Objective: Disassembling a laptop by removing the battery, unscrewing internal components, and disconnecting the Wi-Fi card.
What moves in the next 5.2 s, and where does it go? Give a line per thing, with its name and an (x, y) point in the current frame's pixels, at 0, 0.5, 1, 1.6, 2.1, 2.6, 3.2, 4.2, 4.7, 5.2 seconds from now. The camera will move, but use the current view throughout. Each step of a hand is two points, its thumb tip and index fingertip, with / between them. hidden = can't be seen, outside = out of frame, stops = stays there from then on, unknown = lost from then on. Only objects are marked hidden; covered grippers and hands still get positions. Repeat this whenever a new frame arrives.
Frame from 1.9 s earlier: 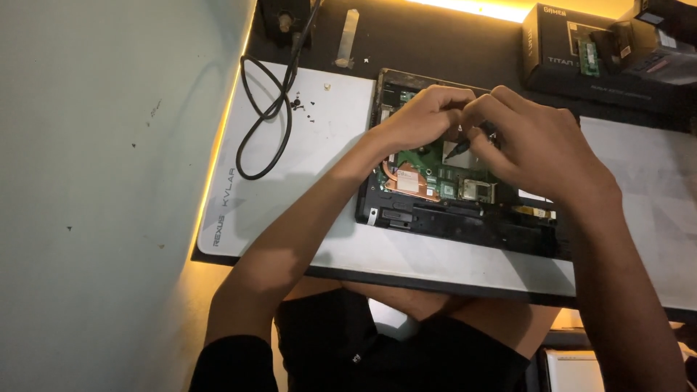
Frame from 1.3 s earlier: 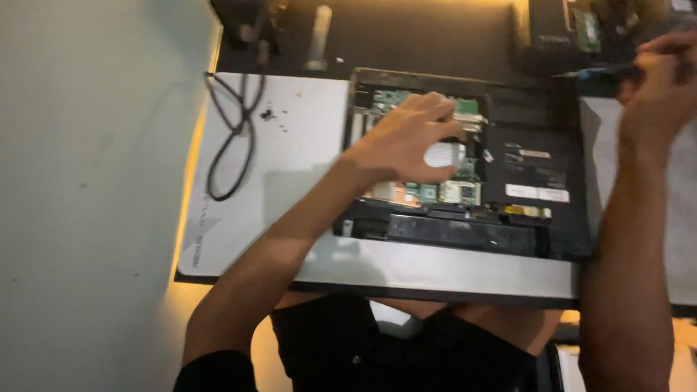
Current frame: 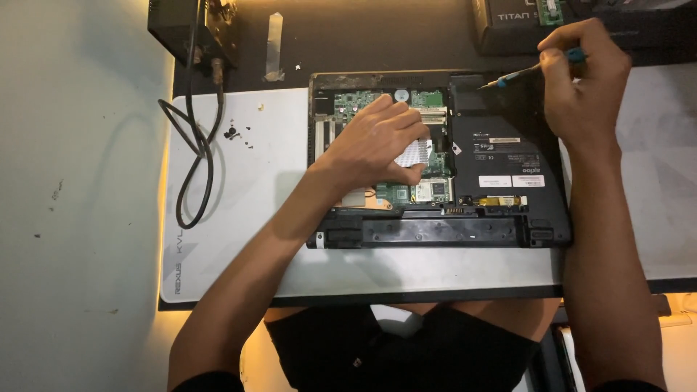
blue and black screwdriver: (553, 63) (490, 112) (496, 118) (497, 120) (497, 115) (528, 84) (591, 52) (588, 53) (587, 42) (488, 91)
silver finned heatsink: (414, 152) (414, 154) (415, 154) (414, 154) (412, 151) (423, 125) (473, 43) (503, 9) stops
left hand: (423, 162)/(420, 135) (419, 163)/(422, 137) (422, 163)/(426, 136) (419, 163)/(423, 138) (419, 162)/(422, 135) (432, 147)/(440, 115) (471, 66)/(491, 30) (448, 56)/(468, 40) (372, 114)/(383, 106) (383, 144)/(394, 117)
right hand: (551, 57)/(543, 51) (486, 109)/(480, 103) (482, 127)/(488, 118) (480, 131)/(490, 118) (481, 121)/(488, 120) (516, 77)/(522, 76) (599, 35)/(591, 52) (592, 37)/(582, 51) (594, 22)/(586, 40) (480, 95)/(479, 88)

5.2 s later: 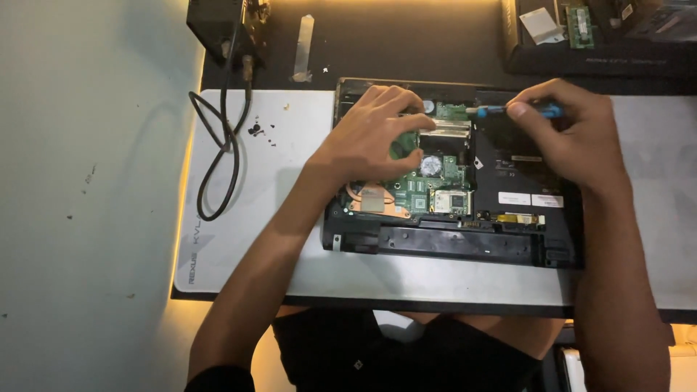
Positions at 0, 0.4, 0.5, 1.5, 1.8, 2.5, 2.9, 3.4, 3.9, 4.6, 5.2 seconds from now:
blue and black screwdriver: (525, 110) (513, 117) (516, 116) (508, 121) (505, 121) (509, 121) (551, 74) (545, 122) (532, 111) (512, 133) (510, 136)
flat metal pry tool: (304, 48) (304, 48) (304, 48) (304, 48) (302, 49) (369, 49) (459, 101) (460, 103) (486, 122) (480, 141) (480, 143)
left hand: (417, 154)/(429, 129) (420, 132)/(429, 100) (425, 137)/(437, 95) (435, 155)/(421, 85) (311, 65)/(311, 61) (361, 66)/(357, 67) (448, 142)/(441, 134) (448, 141)/(443, 135) (426, 104)/(430, 107) (435, 130)/(437, 133) (437, 129)/(437, 132)
right hand: (516, 113)/(516, 106) (504, 118)/(506, 112) (506, 117)/(507, 112) (503, 122)/(505, 115) (500, 124)/(503, 117) (499, 124)/(501, 121) (565, 87)/(555, 71) (502, 113)/(484, 134) (481, 128)/(483, 118) (473, 143)/(485, 146) (472, 145)/(485, 148)

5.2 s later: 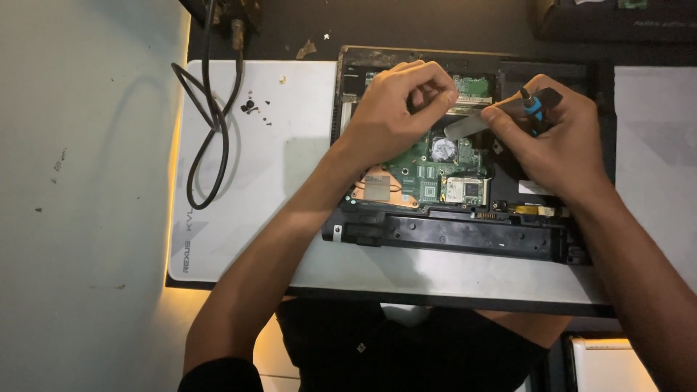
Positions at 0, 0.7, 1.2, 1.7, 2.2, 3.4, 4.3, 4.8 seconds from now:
blue and black screwdriver: (534, 109) (531, 106) (585, 74) (582, 80) (612, 77) (600, 82) (537, 70) (535, 94)
flat metal pry tool: (497, 115) (497, 114) (521, 91) (523, 89) (563, 73) (562, 80) (391, 51) (319, 112)
left hand: (452, 100)/(451, 103) (452, 99)/(451, 103) (456, 99)/(455, 99) (462, 119)/(455, 118) (459, 92)/(458, 86) (332, 37)/(313, 52) (385, 83)/(404, 62) (309, 144)/(293, 155)
right hand: (489, 117)/(504, 121) (487, 116)/(504, 120) (518, 90)/(533, 95) (519, 88)/(529, 95) (555, 74)/(566, 79) (551, 80)/(562, 90) (499, 86)/(513, 67) (547, 93)/(527, 94)

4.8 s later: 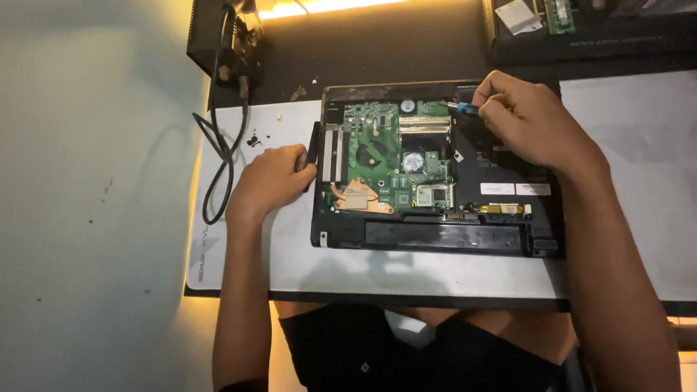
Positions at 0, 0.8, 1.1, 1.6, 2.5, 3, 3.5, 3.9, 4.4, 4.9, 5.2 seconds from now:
blue and black screwdriver: (486, 113) (529, 51) (514, 79) (488, 138) (476, 155) (463, 167) (461, 157) (460, 150) (458, 140) stops
left hand: (305, 171)/(293, 181) (417, 98)/(417, 101) (414, 107)/(412, 108) (407, 162)/(399, 165) (412, 185)/(421, 185) (416, 187)/(422, 184) (411, 188)/(411, 181) (419, 192)/(411, 182) (420, 185)/(425, 177) (422, 189)/(423, 182) (427, 182)/(428, 180)
right hand: (493, 111)/(481, 114) (528, 66)/(521, 50) (509, 83)/(521, 53) (469, 143)/(470, 142) (449, 153)/(463, 166) (439, 156)/(451, 154) (441, 161)/(482, 154) (424, 153)/(465, 160) (454, 153)/(497, 143) (443, 152)/(490, 146) (451, 154)/(492, 146)

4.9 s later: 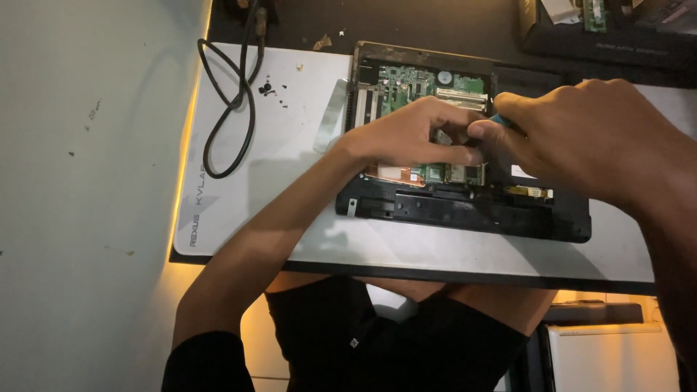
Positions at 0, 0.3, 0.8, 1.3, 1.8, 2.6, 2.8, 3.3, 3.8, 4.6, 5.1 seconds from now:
left hand: (475, 165)/(471, 159) (478, 158)/(476, 157) (484, 165)/(456, 147) (470, 154)/(482, 151) (466, 161)/(463, 150) (446, 137)/(470, 139) (446, 135)/(471, 137) (444, 131)/(467, 134) (439, 133)/(466, 137) (450, 134)/(463, 136) (473, 149)/(474, 146)
right hand: (490, 131)/(533, 133) (497, 134)/(535, 133) (487, 141)/(533, 137) (504, 119)/(548, 138) (499, 125)/(533, 122) (489, 140)/(512, 130) (486, 133)/(520, 142) (480, 151)/(508, 157) (479, 152)/(515, 164) (482, 148)/(472, 154) (508, 132)/(508, 101)

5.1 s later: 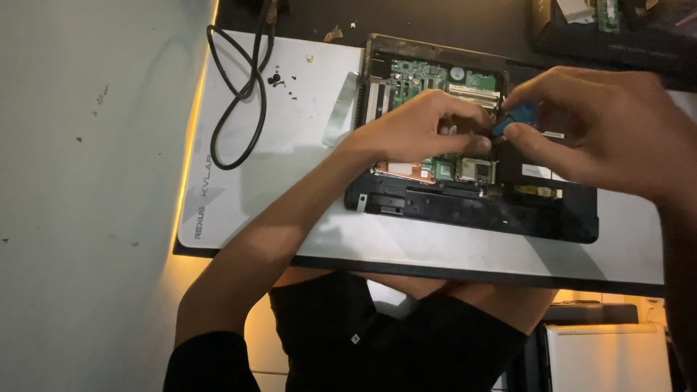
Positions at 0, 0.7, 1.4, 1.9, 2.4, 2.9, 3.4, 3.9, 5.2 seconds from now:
blue and black screwdriver: (512, 121) (501, 129) (499, 125) (530, 113) (529, 116) (527, 120) (512, 117) (516, 122) (520, 120)
left hand: (485, 150)/(485, 147) (493, 164)/(472, 142) (490, 160)/(466, 137) (486, 156)/(495, 152) (490, 160)/(498, 150) (494, 162)/(486, 148) (481, 150)/(506, 147) (497, 158)/(499, 154) (485, 155)/(491, 143)
right hand: (520, 135)/(522, 104) (513, 110)/(564, 128) (505, 110)/(563, 123) (501, 115)/(560, 121) (507, 107)/(537, 115) (490, 119)/(545, 126) (522, 103)/(557, 120) (522, 103)/(567, 126) (532, 105)/(574, 122)

